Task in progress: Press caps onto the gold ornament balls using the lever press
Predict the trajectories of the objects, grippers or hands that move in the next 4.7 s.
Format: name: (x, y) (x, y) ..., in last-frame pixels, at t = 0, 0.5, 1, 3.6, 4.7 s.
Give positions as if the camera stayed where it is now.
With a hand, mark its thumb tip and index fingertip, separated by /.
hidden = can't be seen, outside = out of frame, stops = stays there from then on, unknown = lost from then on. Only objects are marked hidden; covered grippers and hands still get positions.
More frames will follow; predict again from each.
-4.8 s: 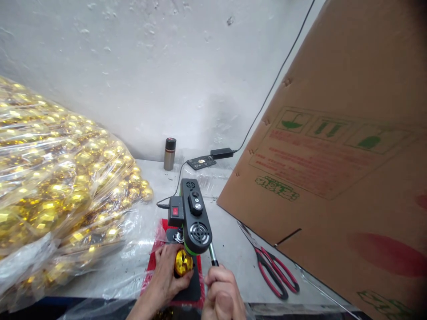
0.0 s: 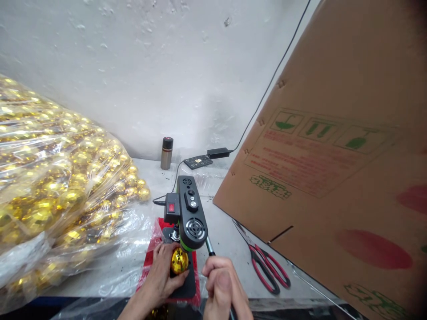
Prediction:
gold ornament ball: hidden hidden hidden (133, 229) (174, 261)
left hand: (179, 269)/(178, 250) (180, 271)/(180, 250) (180, 271)/(181, 250) (133, 230)/(134, 223) (174, 268)/(170, 248)

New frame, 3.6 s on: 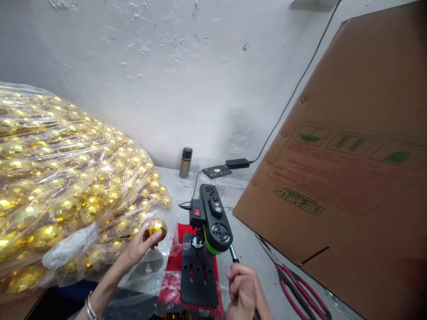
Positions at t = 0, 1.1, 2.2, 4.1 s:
press lever with black grip: (236, 260) (238, 259) (238, 257) (233, 269)
gold ornament ball: (157, 231) (194, 270) (195, 266) (197, 272)
left hand: (158, 231)/(157, 226) (193, 278)/(189, 256) (196, 277)/(197, 255) (195, 281)/(197, 262)
right hand: (242, 273)/(224, 298) (243, 270)/(230, 291) (248, 268)/(228, 290) (242, 296)/(219, 302)

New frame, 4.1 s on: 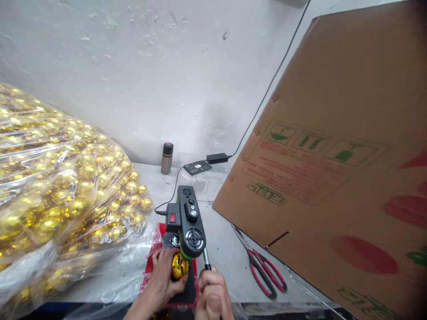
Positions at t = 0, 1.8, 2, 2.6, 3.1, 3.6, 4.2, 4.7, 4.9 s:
press lever with black grip: (207, 267) hidden hidden (211, 256) (210, 257) (212, 254) (207, 265) stops
gold ornament ball: hidden hidden (148, 237) (171, 262) (172, 262) (177, 263) (179, 265) stops
left hand: (177, 275)/(178, 256) (149, 222)/(146, 224) (152, 236)/(146, 238) (172, 263)/(166, 248) (175, 266)/(168, 249) (180, 269)/(177, 250) (181, 274)/(178, 255) stops

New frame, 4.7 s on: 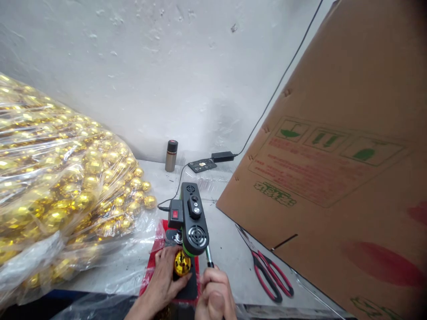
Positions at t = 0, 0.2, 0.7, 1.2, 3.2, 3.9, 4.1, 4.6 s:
press lever with black grip: (210, 264) (210, 265) (211, 265) (210, 265) hidden (214, 254) stops
gold ornament ball: hidden hidden hidden hidden (152, 251) (164, 262) (163, 263) (176, 260)
left hand: (183, 271)/(181, 254) (182, 272)/(182, 252) (182, 273)/(182, 252) (182, 272)/(182, 253) (148, 244)/(152, 241) (166, 258)/(164, 250) (166, 257)/(162, 247) (180, 267)/(174, 246)

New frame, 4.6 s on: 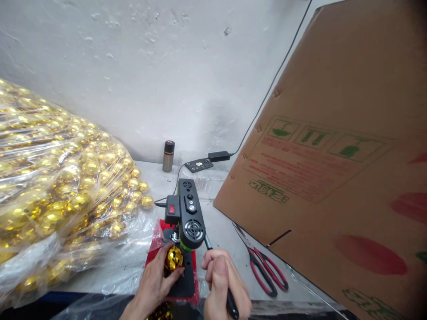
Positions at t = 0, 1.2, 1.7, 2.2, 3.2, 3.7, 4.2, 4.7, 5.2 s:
press lever with black grip: (209, 248) hidden hidden (207, 261) hidden hidden (208, 253) stops
gold ornament ball: (174, 259) (179, 263) (180, 263) (180, 262) (181, 279) hidden hidden hidden hidden
gold ornament ball: hidden hidden hidden hidden hidden hidden (124, 241) (166, 253) (177, 259)
left hand: (178, 265)/(172, 245) (181, 271)/(181, 254) (181, 271)/(182, 254) (180, 271)/(181, 254) (176, 289)/(178, 263) (121, 236)/(126, 227) (130, 241)/(127, 231) (166, 247)/(164, 248) (179, 266)/(174, 247)

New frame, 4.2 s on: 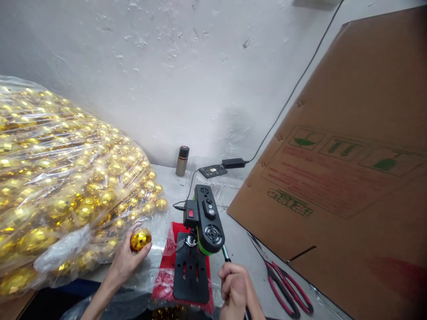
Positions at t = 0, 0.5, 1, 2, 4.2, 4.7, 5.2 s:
gold ornament ball: (140, 240) (180, 257) (190, 264) (192, 267) hidden hidden hidden
gold ornament ball: hidden hidden hidden hidden hidden (149, 247) (181, 262)
left hand: (146, 240)/(142, 230) (181, 250)/(177, 252) (192, 272)/(187, 251) (190, 273)/(190, 259) (140, 224)/(141, 220) (148, 242)/(146, 236) (181, 259)/(173, 248)
right hand: (234, 273)/(216, 298) (234, 271)/(219, 292) (236, 275)/(218, 298) (229, 291)/(211, 302) unknown

